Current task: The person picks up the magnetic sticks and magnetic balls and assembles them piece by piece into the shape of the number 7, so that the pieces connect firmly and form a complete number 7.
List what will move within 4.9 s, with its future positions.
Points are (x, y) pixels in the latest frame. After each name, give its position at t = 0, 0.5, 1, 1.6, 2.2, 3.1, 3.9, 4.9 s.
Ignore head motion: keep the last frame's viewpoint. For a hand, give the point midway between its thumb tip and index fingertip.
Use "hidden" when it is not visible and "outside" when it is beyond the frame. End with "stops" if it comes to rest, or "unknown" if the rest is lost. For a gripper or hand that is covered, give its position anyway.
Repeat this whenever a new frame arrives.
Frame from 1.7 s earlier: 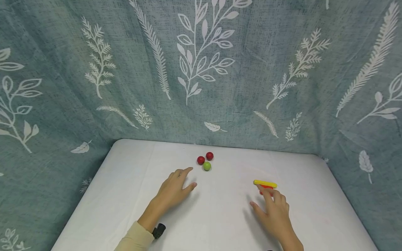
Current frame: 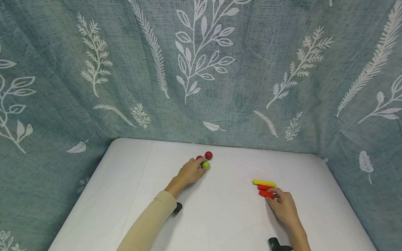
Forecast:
green magnetic ball: (206, 165) (206, 166) (191, 171) (169, 176) (165, 177) stops
short red magnetic stick: (267, 195) (267, 195) (246, 186) (219, 181) (195, 178) (177, 179) stops
left hand: (211, 163) (211, 164) (197, 168) (176, 173) (172, 174) stops
right hand: (269, 192) (269, 192) (250, 184) (223, 179) (200, 176) (182, 176) (182, 176) (197, 174)

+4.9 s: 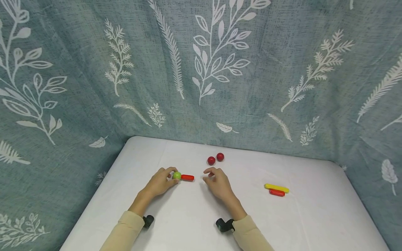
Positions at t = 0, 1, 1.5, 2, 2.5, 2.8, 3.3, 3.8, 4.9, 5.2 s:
red magnetic ball: (211, 160) (211, 160) (211, 161) (210, 161) (205, 165) (204, 170) (202, 176) (199, 180) stops
right hand: (208, 174) (218, 158) (215, 159) (214, 159) (210, 163) (209, 169) (207, 174) (204, 178) (206, 177) (218, 177)

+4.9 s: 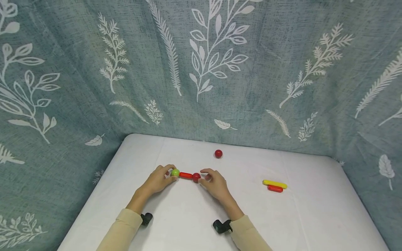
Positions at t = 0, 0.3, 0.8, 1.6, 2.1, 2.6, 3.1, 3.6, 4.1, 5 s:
short red magnetic stick: (275, 188) (275, 188) (275, 188) (275, 188) (275, 190) (274, 191) (273, 191) (252, 189) (220, 194) (174, 208)
right hand: (205, 174) (216, 175) (243, 179) (276, 185) (279, 188) (278, 189) (276, 189) (255, 187) (224, 192) (181, 206)

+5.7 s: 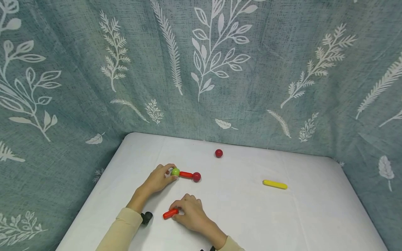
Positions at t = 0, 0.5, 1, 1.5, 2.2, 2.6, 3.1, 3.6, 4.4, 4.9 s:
long yellow magnetic stick: (275, 184) (275, 184) (275, 184) (275, 184) (275, 184) (275, 184) (275, 184) (274, 184) (274, 184) (267, 182)
right hand: (177, 211) (176, 211) (189, 201) (217, 192) (246, 187) (267, 181) (276, 177) (273, 181) (273, 180) (266, 178)

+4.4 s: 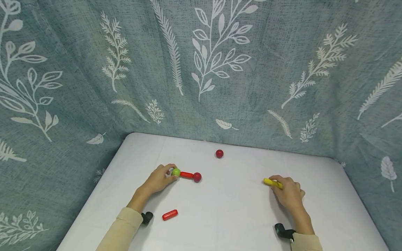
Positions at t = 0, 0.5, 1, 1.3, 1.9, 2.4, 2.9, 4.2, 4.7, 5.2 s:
long yellow magnetic stick: (274, 184) (267, 183) (255, 184) (246, 184) (228, 187) (215, 188) (201, 189) (191, 192) stops
right hand: (274, 181) (267, 178) (256, 176) (247, 178) (230, 181) (217, 180) (207, 183) (198, 186) stops

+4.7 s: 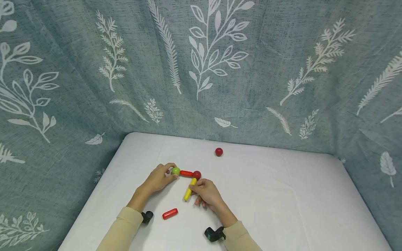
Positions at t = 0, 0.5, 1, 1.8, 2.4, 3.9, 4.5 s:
short red magnetic stick: (170, 213) (170, 213) (170, 213) (171, 213) (172, 213) (180, 208) (181, 208)
left hand: (183, 171) (183, 170) (181, 178) (180, 208) (180, 210) (188, 203) (189, 179)

